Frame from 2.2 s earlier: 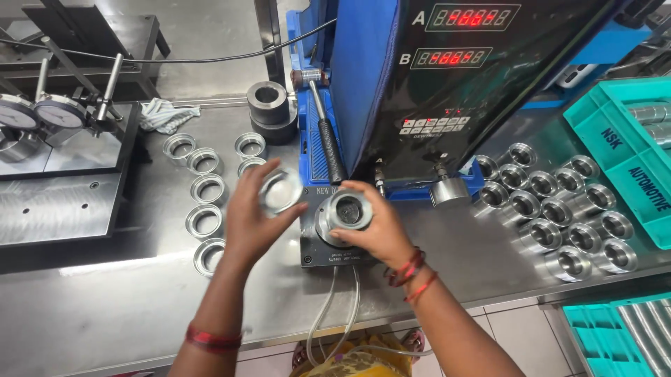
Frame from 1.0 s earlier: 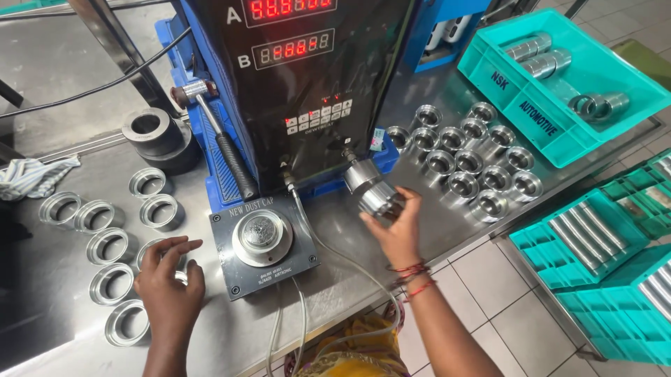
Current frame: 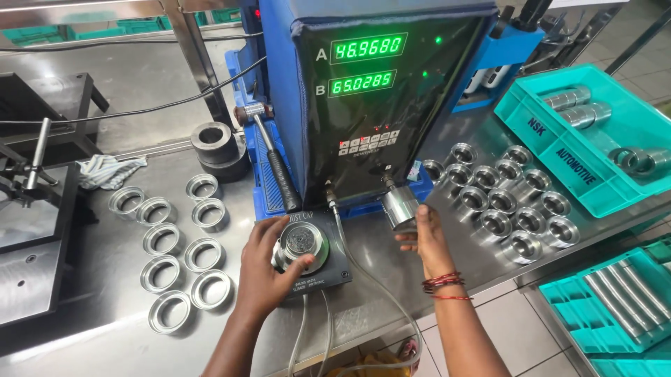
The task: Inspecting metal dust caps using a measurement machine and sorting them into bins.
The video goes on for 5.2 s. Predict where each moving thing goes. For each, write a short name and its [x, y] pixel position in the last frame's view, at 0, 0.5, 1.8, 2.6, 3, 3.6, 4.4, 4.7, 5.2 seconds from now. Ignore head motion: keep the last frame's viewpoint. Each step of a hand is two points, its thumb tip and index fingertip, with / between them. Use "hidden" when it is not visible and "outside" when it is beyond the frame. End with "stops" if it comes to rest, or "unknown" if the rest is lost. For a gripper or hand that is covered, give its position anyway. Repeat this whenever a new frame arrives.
metal dust cap: [301, 241] [288, 225] [166, 271] stops
metal dust cap: [402, 213] [359, 237] [300, 242] [300, 242] [300, 242] [300, 238] [216, 261] [216, 252] [221, 261]
metal dust cap: [495, 224] [495, 224] [434, 239] [398, 205] [403, 212] [382, 249] [294, 243] stops
metal dust cap: [501, 201] [501, 201] [501, 201] [501, 201] [501, 201] [501, 201] [501, 201] [499, 204] [436, 243]
metal dust cap: [472, 199] [472, 199] [472, 199] [472, 199] [472, 199] [472, 199] [472, 199] [468, 197] [427, 214]
left hand: [311, 255]/[285, 218] [308, 245]/[274, 194] [220, 268]/[187, 251] [232, 264]/[196, 232] [278, 260]/[256, 227] [313, 255]/[288, 208] [235, 281]/[222, 248] [235, 271]/[234, 245] [242, 265]/[241, 246]
right hand: [419, 207]/[415, 208] [351, 258]/[354, 214] [419, 246]/[442, 226] [412, 204]/[399, 211] [426, 207]/[421, 208] [379, 257]/[377, 225] [452, 200]/[456, 188] [463, 198]/[477, 183] [427, 256]/[441, 244]

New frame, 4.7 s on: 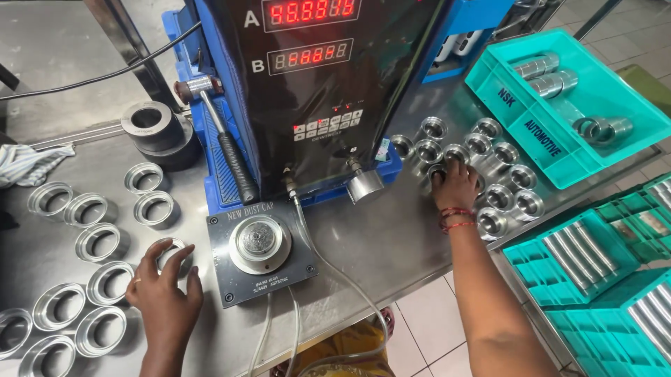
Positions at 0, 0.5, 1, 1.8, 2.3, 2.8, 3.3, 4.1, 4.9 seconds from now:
metal dust cap: [258, 239] [258, 239] [258, 239] [258, 239] [268, 234] [195, 236] [177, 310] hidden [141, 323]
metal dust cap: [470, 180] [409, 227] [380, 215] [364, 198] [376, 201] [266, 232] [259, 239] stops
metal dust cap: [439, 175] [400, 198] [400, 198] [400, 198] [400, 198] [400, 198] [390, 214] [373, 196] [372, 193]
left hand: [194, 276]/[189, 249] [200, 269]/[198, 249] [201, 274]/[200, 255] [238, 255]/[222, 232] [286, 258]/[247, 209] [228, 253]/[171, 209] [204, 318]/[183, 288] [179, 301]/[186, 272] [229, 268]/[216, 244]
right hand: [435, 176]/[448, 160] [401, 240]/[414, 227] [362, 230]/[391, 203] [368, 205]/[388, 185] [383, 203]/[383, 197] [257, 264]/[256, 208] [363, 219]/[375, 193] [354, 211]/[393, 192] [393, 196]/[383, 197]

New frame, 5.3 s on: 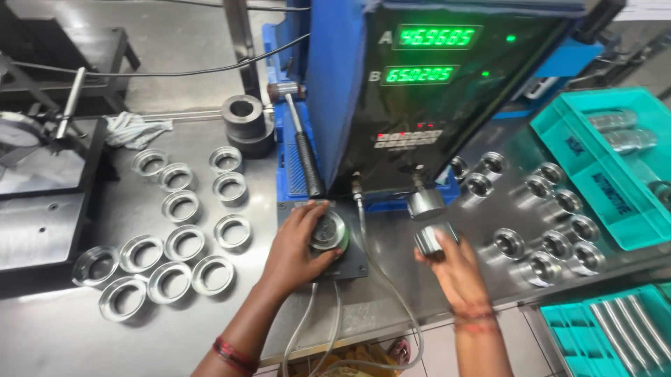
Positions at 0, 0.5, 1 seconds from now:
metal dust cap: [327, 230] [237, 231] [257, 263]
metal dust cap: [435, 241] [318, 232] [315, 234]
left hand: [336, 251]/[321, 199] [265, 242]/[234, 205] [272, 280]/[259, 241]
right hand: [440, 234]/[434, 226] [304, 256]/[320, 200] [311, 263]/[329, 213]

